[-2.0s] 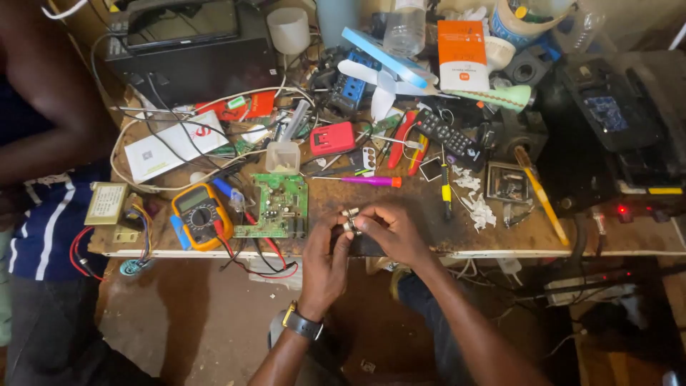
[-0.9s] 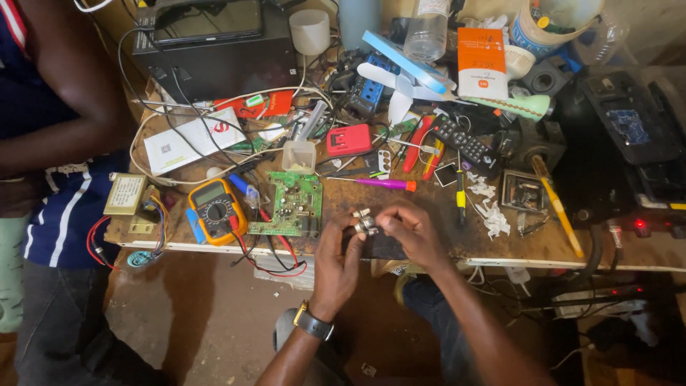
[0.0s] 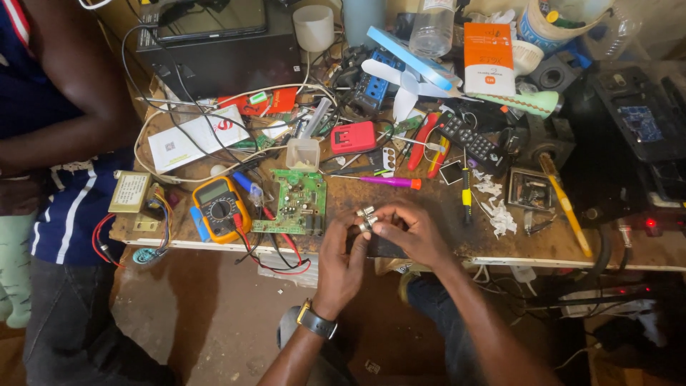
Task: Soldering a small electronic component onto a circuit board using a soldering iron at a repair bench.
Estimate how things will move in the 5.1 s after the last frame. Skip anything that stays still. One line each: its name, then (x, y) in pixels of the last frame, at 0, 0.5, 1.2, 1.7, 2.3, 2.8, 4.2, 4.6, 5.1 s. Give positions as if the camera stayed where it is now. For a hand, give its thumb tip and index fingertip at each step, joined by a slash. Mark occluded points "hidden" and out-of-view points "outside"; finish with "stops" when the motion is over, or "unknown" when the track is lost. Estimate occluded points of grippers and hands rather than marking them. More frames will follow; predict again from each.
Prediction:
left hand: (368, 231)/(364, 218) (366, 231)/(363, 216) (384, 242)/(361, 211) (378, 238)/(356, 216) (367, 234)/(355, 225) (367, 233)/(353, 228) (369, 235)/(354, 203) (365, 236)/(357, 204) (360, 226)/(359, 218)
right hand: (374, 228)/(375, 221) (371, 227)/(374, 227) (384, 219)/(381, 209) (379, 228)/(376, 207) (383, 220)/(381, 208) (374, 229)/(375, 213) (379, 222)/(377, 207) stops

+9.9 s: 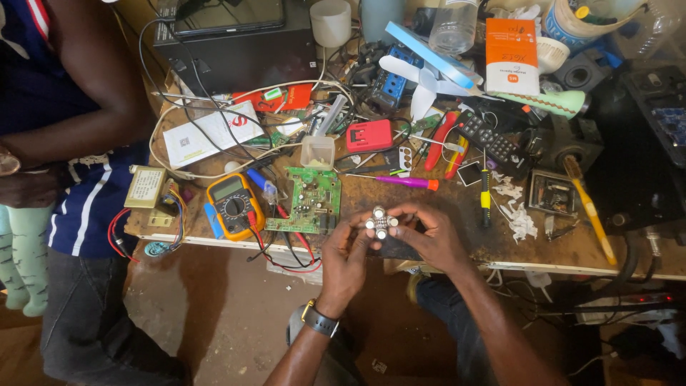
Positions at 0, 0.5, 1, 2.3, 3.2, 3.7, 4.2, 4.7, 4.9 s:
right hand: (388, 229)/(389, 211) (392, 223)/(389, 206) (392, 222)/(388, 204) (387, 234)/(387, 212) (386, 234)/(387, 212) (396, 221)/(392, 224) (402, 216)/(398, 230) stops

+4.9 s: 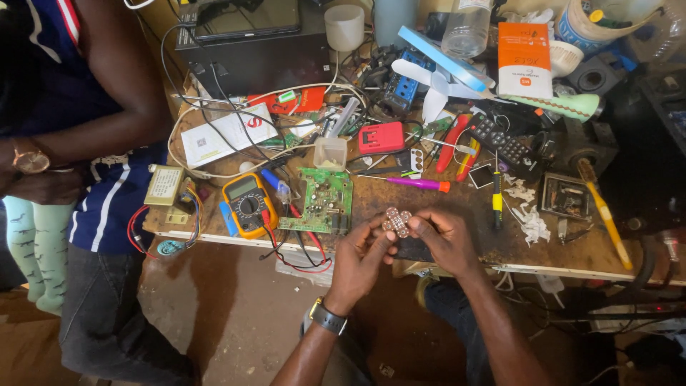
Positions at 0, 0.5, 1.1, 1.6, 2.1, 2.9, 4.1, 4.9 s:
small cross-shaped circuit board: (397, 223) (399, 223) (396, 223) (397, 225) (379, 222) (378, 215) (378, 206) (378, 206)
soldering iron: hidden hidden hidden hidden hidden hidden (463, 282) (448, 281)
left hand: (390, 235)/(388, 216) (394, 237)/(386, 218) (392, 236)/(387, 218) (392, 238)/(387, 222) (383, 234)/(375, 216) (381, 233)/(375, 213) (477, 314)/(481, 322) (455, 296)/(456, 316)
right hand: (411, 219)/(409, 230) (414, 217)/(410, 229) (409, 221)/(410, 232) (460, 220)/(447, 235) outside outside (491, 327)/(485, 302) (506, 227)/(514, 206)

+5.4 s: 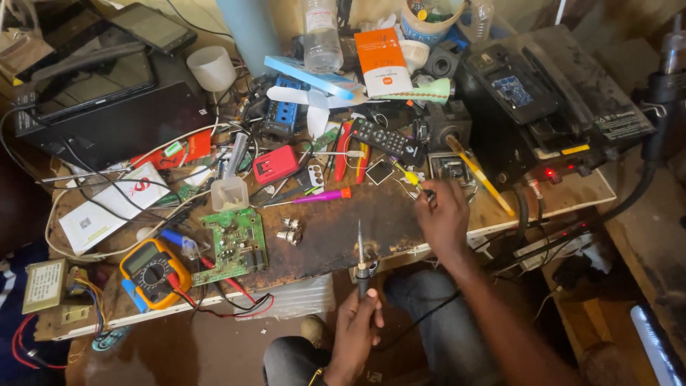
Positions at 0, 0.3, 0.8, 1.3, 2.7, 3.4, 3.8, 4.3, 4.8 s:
soldering iron: (362, 278) (363, 276) (364, 281) (373, 287) (378, 289) (372, 291) (377, 298) (372, 290) (375, 292)
left hand: (373, 289)/(379, 308) (372, 289)/(379, 310) (371, 293)/(380, 313) (378, 301)/(389, 322) (381, 303)/(395, 323) (376, 306)/(394, 325) (379, 311)/(396, 329) (376, 303)/(393, 324) (378, 305)/(395, 325)
right hand: (424, 195)/(424, 184) (420, 194)/(420, 182) (458, 256)/(453, 250) (410, 269)/(405, 255) (662, 322)/outside (576, 296)/(588, 289) (416, 278)/(415, 271) (411, 267)/(410, 268) (422, 285)/(411, 283)

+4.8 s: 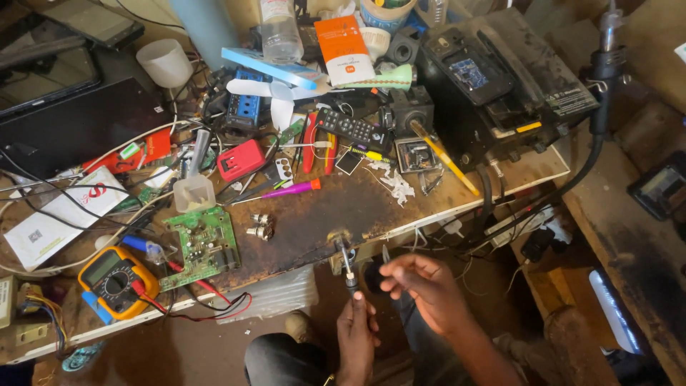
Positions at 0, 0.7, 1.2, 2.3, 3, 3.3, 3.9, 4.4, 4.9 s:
small metal blade: (386, 254) (366, 247) (346, 237) stops
left hand: (356, 295)/(375, 313) (358, 292)/(377, 300) (363, 288)/(379, 296) (369, 290)/(374, 298) (363, 292)/(377, 295) (365, 294)/(376, 299) (363, 295)/(379, 297) (373, 296)/(380, 294) (370, 296)/(372, 304)
right hand: (396, 272)/(386, 271) (380, 254)/(372, 244) (357, 234)/(356, 235) (352, 229)/(347, 227) (356, 230)/(354, 234) (358, 233)/(355, 235) (356, 232)/(351, 232) (356, 234)/(348, 232) (358, 235)/(356, 238)

